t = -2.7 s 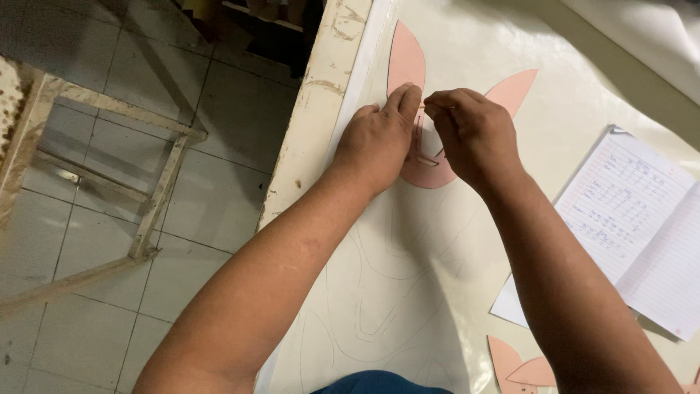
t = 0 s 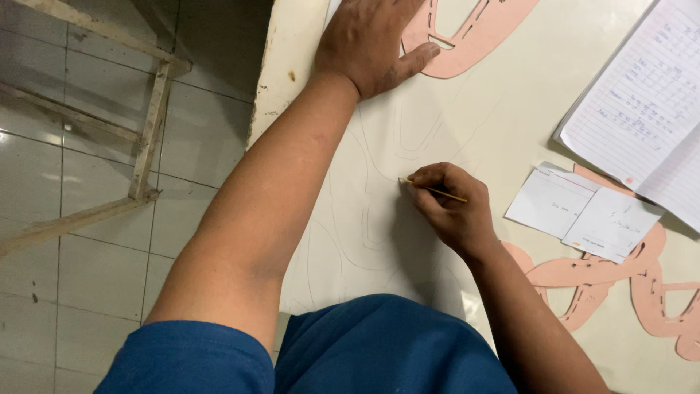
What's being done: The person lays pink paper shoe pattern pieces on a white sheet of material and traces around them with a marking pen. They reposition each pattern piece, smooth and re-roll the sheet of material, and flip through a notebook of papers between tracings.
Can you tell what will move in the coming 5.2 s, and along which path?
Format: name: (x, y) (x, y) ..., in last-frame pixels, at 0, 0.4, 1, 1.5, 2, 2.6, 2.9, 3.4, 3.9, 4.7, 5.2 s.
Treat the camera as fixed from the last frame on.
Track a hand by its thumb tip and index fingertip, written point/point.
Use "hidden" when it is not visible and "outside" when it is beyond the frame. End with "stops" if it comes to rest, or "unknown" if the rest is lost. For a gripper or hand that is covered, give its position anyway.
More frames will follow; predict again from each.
thin gold marking pen: (434, 190) (464, 172) (474, 92) (489, 160) (438, 250) (410, 221) (424, 210) (453, 311) (433, 326) (412, 318) (402, 359)
white sheet of material: (481, 137) (481, 137) (481, 137) (481, 137) (481, 137) (481, 137) (481, 137) (481, 137) (451, 276) (477, 256) (471, 222)
right hand: (417, 190)/(419, 184) (440, 167)/(444, 159) (452, 84)/(460, 84) (463, 153)/(470, 151) (418, 244)/(422, 237) (392, 210)/(398, 210) (404, 204)/(407, 200) (434, 301)/(438, 298) (416, 317)/(418, 314) (399, 312)/(401, 309) (393, 355)/(395, 353)

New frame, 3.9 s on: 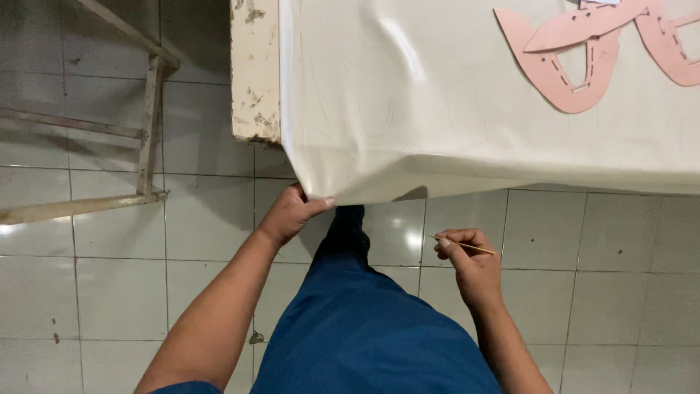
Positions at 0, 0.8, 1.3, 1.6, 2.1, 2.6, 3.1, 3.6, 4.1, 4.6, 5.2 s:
thin gold marking pen: (466, 245) (444, 259) (447, 310) (443, 297) (399, 262) (391, 268) (383, 274) (361, 191) (369, 200) (385, 121) (385, 55)
white sheet of material: (459, 98) (481, 103) (471, 107) (465, 132) (475, 155) (467, 144) (452, 151) (459, 127) (468, 99) (477, 20) outside
left hand: (330, 202)/(334, 189) (332, 190)/(336, 177) (372, 216)/(364, 202) (346, 202)/(353, 200) (346, 183)/(366, 181) (341, 201)/(357, 202) (344, 251)/(354, 254) (340, 272)/(342, 264) (308, 219)/(308, 221) (332, 133)/(324, 108) (320, 154)/(315, 129)
right hand: (445, 240)/(448, 239) (429, 256)/(431, 255) (436, 308)/(437, 308) (439, 296)/(430, 291) (388, 259)/(385, 252) (386, 260)/(395, 228) (378, 279)/(374, 257) (371, 208)/(371, 180) (362, 202)/(360, 183) (383, 128)/(382, 89) (385, 64)/(400, 14)

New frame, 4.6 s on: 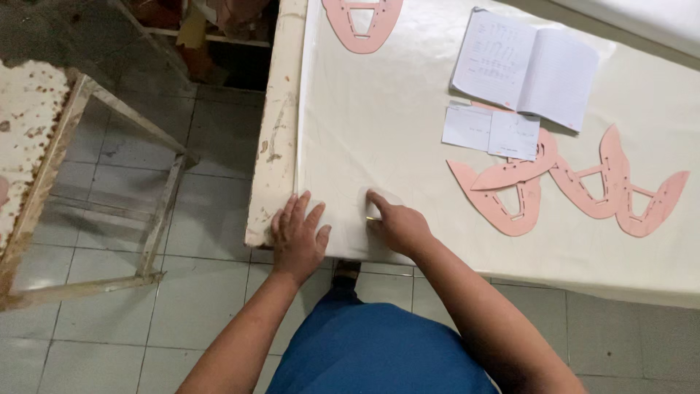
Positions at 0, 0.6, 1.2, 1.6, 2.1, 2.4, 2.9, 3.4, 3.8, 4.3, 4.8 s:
thin gold marking pen: (373, 219) (374, 166) (524, 179) (531, 143) hidden hidden hidden hidden hidden hidden hidden
white sheet of material: (437, 164) (451, 143) stops
open lined notebook: (525, 70) (525, 70) (525, 70) (525, 70) (484, 92) (477, 106) (532, 68) outside outside hidden hidden
white paper slips: (491, 131) (491, 131) (491, 131) (491, 131) (491, 131) (491, 131) (491, 131) (491, 131) (477, 138) (523, 77) (512, 93)
pink shoe pattern marked 39: (505, 205) (505, 205) (505, 205) (505, 205) (505, 205) (505, 205) (505, 205) (505, 205) (505, 205) (505, 205) (511, 154)
pink shoe pattern marked 38: (525, 166) (525, 166) (525, 166) (525, 166) (525, 166) (525, 166) (525, 166) (525, 166) (521, 161) (556, 111) (611, 105)
pink shoe pattern marked 37: (591, 186) (591, 186) (591, 186) (591, 186) (591, 186) (591, 186) (591, 186) (591, 186) (591, 186) (562, 194) (589, 175)
left hand: (326, 228)/(321, 207) (314, 245)/(311, 223) (287, 250)/(284, 229) (287, 234)/(282, 220) (402, 127)/(374, 106) (406, 145)/(372, 119) (430, 83)/(428, 77) (388, 77)/(365, 61) (394, 261)/(389, 235) (401, 241)/(393, 217) (395, 238)/(386, 213)
right hand: (371, 225)/(371, 192) (374, 174)/(386, 138) (525, 176)/(525, 167) (500, 150)/(538, 146) (545, 121)/(548, 122) (584, 59)/(584, 56) (593, 91)/(578, 95) (567, 155)/(564, 150) (465, 216)/(461, 192) (494, 153)/(501, 134) (451, 215)/(458, 184)

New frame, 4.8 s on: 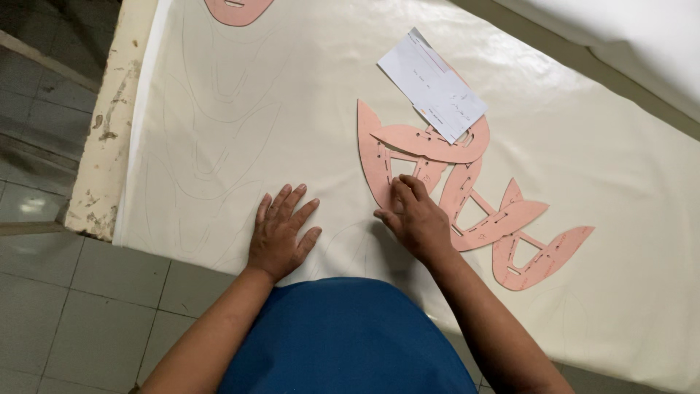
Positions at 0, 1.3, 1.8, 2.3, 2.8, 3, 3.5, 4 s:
pink shoe pattern marked 39: (396, 173) (377, 184) (329, 201) (329, 195) stops
left hand: (318, 229)/(315, 202) (290, 237)/(294, 209) (326, 202)/(322, 159) (323, 196)/(319, 158) (321, 196)/(318, 157) (321, 196)/(318, 157) (323, 202)/(324, 167) (326, 206)/(325, 168)
right hand: (381, 216)/(396, 184) (422, 209)/(427, 202) (403, 207)/(426, 182) (396, 201)/(416, 173) (394, 204)/(413, 174) stops

